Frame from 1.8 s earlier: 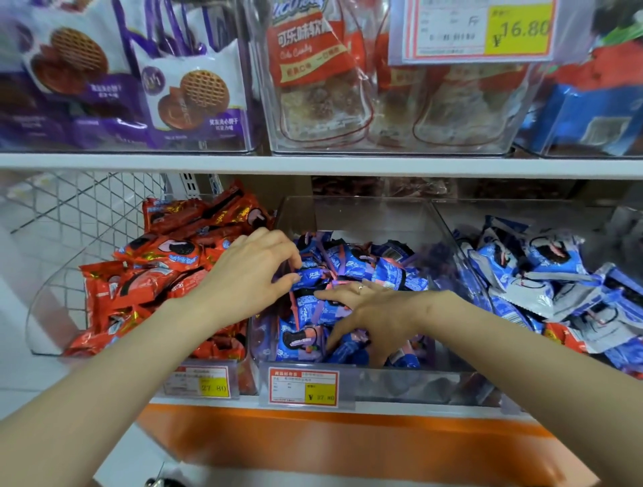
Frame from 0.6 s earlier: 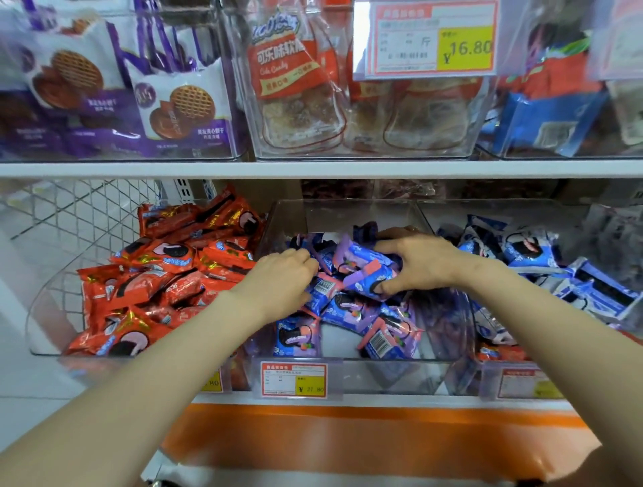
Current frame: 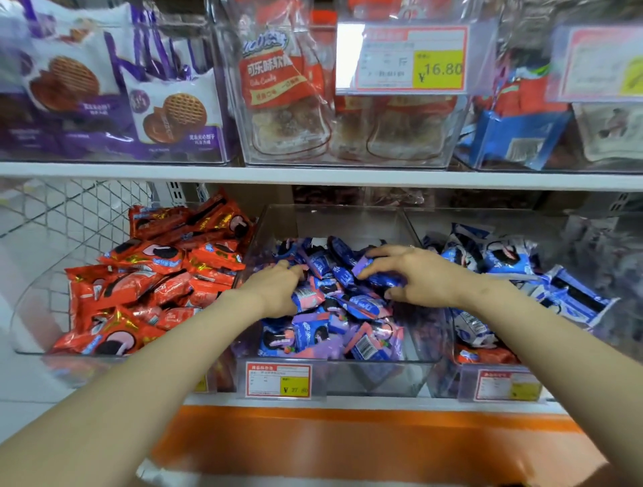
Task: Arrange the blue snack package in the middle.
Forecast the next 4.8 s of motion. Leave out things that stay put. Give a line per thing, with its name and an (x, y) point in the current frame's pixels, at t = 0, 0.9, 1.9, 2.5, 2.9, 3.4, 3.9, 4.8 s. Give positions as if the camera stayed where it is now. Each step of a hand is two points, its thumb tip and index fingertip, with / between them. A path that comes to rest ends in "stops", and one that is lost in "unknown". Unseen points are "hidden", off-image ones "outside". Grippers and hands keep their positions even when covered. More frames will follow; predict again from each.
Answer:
left hand: (293, 305)/(300, 272) (282, 309)/(302, 299) (334, 318)/(331, 292) (342, 274)/(349, 244) (334, 274)/(318, 263) (371, 260)/(347, 238) (311, 299)/(303, 259) (369, 281)/(361, 265)
right hand: (382, 290)/(352, 270) (386, 291)/(371, 264) (400, 295)/(377, 311) (416, 265)/(392, 263) (416, 266)/(395, 264) (412, 263)/(393, 264) (369, 277)/(369, 267) (458, 265)/(455, 229)

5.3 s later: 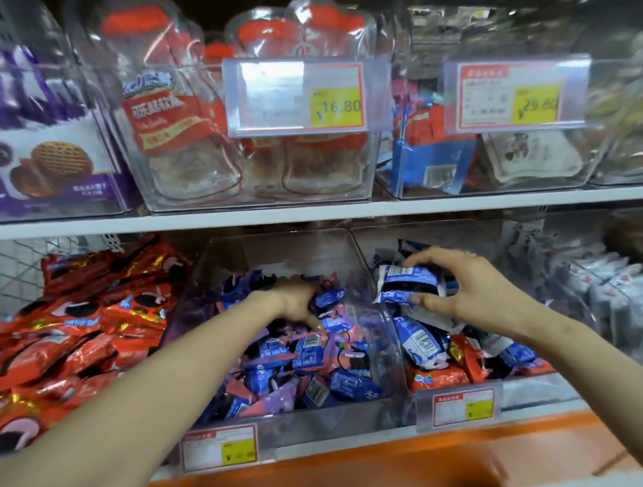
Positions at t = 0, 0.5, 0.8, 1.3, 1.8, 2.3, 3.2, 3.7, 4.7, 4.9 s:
blue and white snack packet: (409, 284) (406, 285) (384, 278) (282, 337) (226, 343) (182, 299) (191, 294) (188, 298) (198, 315) (196, 315)
left hand: (324, 325)/(321, 292) (296, 277)/(284, 246) (275, 312)/(267, 275) (265, 342)/(256, 339) (215, 373)/(202, 351) (184, 314)/(166, 306) (192, 308)/(176, 293) (190, 311)/(175, 298) (203, 332)/(187, 308) (191, 339)/(185, 313)
right hand: (407, 298)/(399, 266) (405, 297)/(398, 266) (382, 290)/(378, 253) (279, 343)/(286, 321) (257, 293)/(250, 265) (296, 304)/(268, 309) (256, 329)/(238, 289) (237, 366)/(229, 340) (267, 329)/(263, 286) (256, 316)/(244, 284)

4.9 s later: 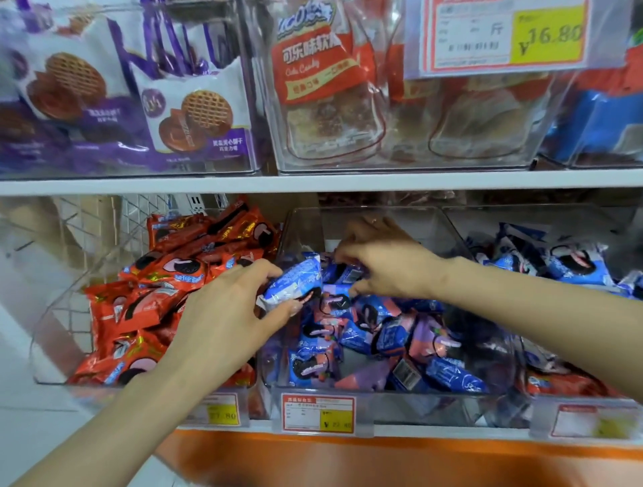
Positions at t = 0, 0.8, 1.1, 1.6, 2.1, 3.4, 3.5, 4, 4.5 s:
blue and white snack packet: (292, 283) (378, 304) (499, 273) (521, 281) (530, 275) outside outside (622, 281) hidden
left hand: (297, 306)/(286, 280) (378, 319)/(376, 292) (443, 368)/(462, 327) (376, 352)/(384, 319) (399, 349)/(371, 312) (598, 327)/(619, 249) (622, 344)/outside (553, 283)/(572, 248) (596, 303)/(602, 271)
right hand: (344, 291)/(331, 257) (379, 320)/(372, 290) (488, 285)/(499, 260) (508, 289)/(520, 267) (517, 278)/(532, 258) outside outside outside/(626, 275) outside/(639, 284)

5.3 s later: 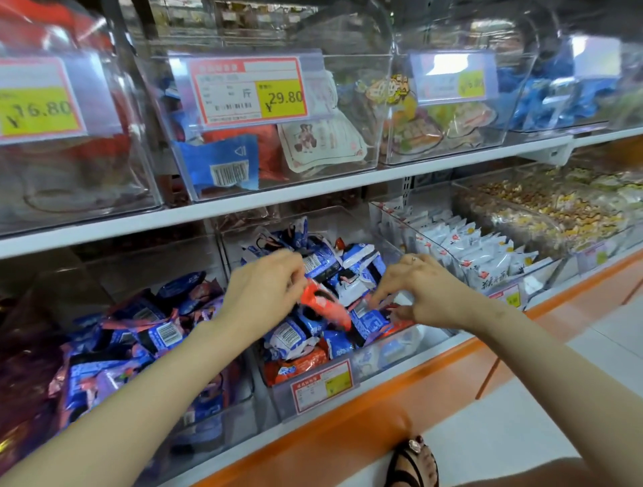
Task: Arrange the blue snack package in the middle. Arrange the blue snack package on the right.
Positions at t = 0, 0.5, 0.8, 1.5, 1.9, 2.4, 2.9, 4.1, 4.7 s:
red and gold snack packet: (325, 304) (305, 272) (295, 287) (211, 304) outside outside hidden hidden hidden
red snack packet: (295, 367) (295, 367) (295, 367) (276, 322) outside outside hidden hidden hidden
blue and pink snack packet: hidden hidden hidden hidden hidden hidden hidden (336, 294) (394, 271)
left hand: (307, 269)/(301, 276) (293, 273)/(283, 285) (275, 271)/(271, 279) (166, 290)/(167, 306) outside outside (47, 411)/(81, 372) (340, 298)/(351, 275) (381, 285)/(384, 247)
right hand: (385, 311)/(364, 299) (373, 326)/(358, 321) (333, 336)/(319, 335) (307, 302)/(315, 304) (40, 386)/(31, 397) outside (153, 343)/(133, 329) (417, 276)/(405, 276) (392, 273)/(402, 251)

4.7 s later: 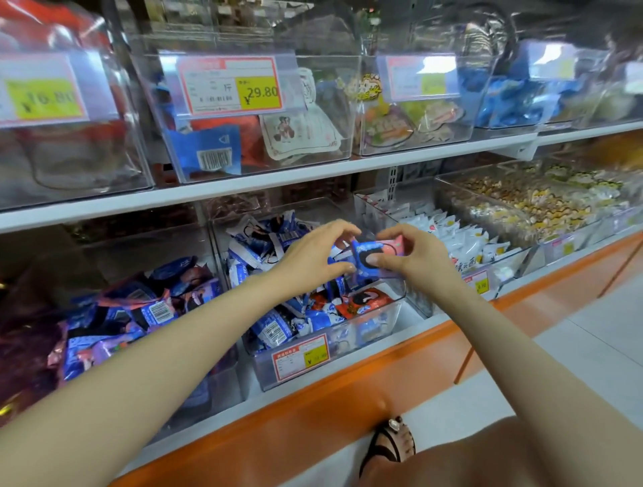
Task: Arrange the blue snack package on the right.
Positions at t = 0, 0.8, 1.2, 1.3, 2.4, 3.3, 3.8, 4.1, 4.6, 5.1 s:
blue and pink snack packet: (370, 255) (401, 257) (396, 258) (393, 255) (192, 304) hidden hidden hidden hidden hidden
blue and pink snack packet: hidden (345, 282) (345, 282) (345, 282) (136, 326) hidden hidden hidden hidden hidden
red snack packet: (364, 301) (364, 301) (364, 301) (364, 301) hidden (366, 264) (375, 255) (373, 253) (368, 262) (361, 253)
red snack packet: hidden hidden hidden hidden hidden hidden (317, 300) (321, 297) (325, 292) (317, 251)
left hand: (357, 267)/(361, 233) (318, 233)/(307, 207) (343, 282)/(333, 263) (340, 275)/(334, 263) (127, 316)/(133, 305) (354, 279)/(363, 260) (302, 312)/(316, 287) (331, 309)/(338, 292) (320, 294)/(324, 292) (303, 230)/(305, 232)
right hand: (366, 256)/(377, 236) (392, 255)/(404, 236) (392, 255)/(399, 232) (393, 255)/(397, 231) (259, 261)/(245, 253) (359, 279)/(359, 251) (369, 267)/(381, 253) (365, 265)/(377, 252) (363, 272)/(374, 257) (356, 260)/(372, 252)

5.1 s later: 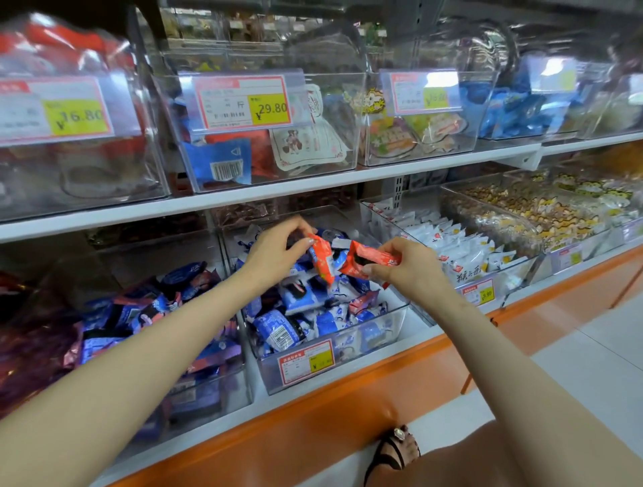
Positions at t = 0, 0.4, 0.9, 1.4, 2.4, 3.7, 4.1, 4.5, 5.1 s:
red snack packet: (366, 260) (254, 272) outside outside outside hidden hidden hidden hidden
red snack packet: (323, 258) (193, 315) outside outside hidden hidden hidden hidden hidden
blue and pink snack packet: (364, 301) (364, 301) (364, 301) (364, 301) (364, 301) (403, 246) (407, 245) (403, 251) (210, 274)
dark blue snack packet: hidden hidden hidden hidden (356, 277) (356, 277) (359, 275) (362, 266) (144, 283)
left hand: (309, 237)/(311, 240) (186, 289)/(177, 289) outside outside (306, 296)/(313, 287) (314, 293)/(305, 272) (347, 264)/(365, 247) (364, 266)/(358, 253) (148, 269)/(120, 264)
right hand: (361, 267)/(377, 259) (258, 282)/(255, 268) outside outside (359, 254)/(356, 242) (395, 253)/(412, 256) (398, 251)/(424, 258) (393, 257)/(414, 251) (210, 279)/(218, 280)

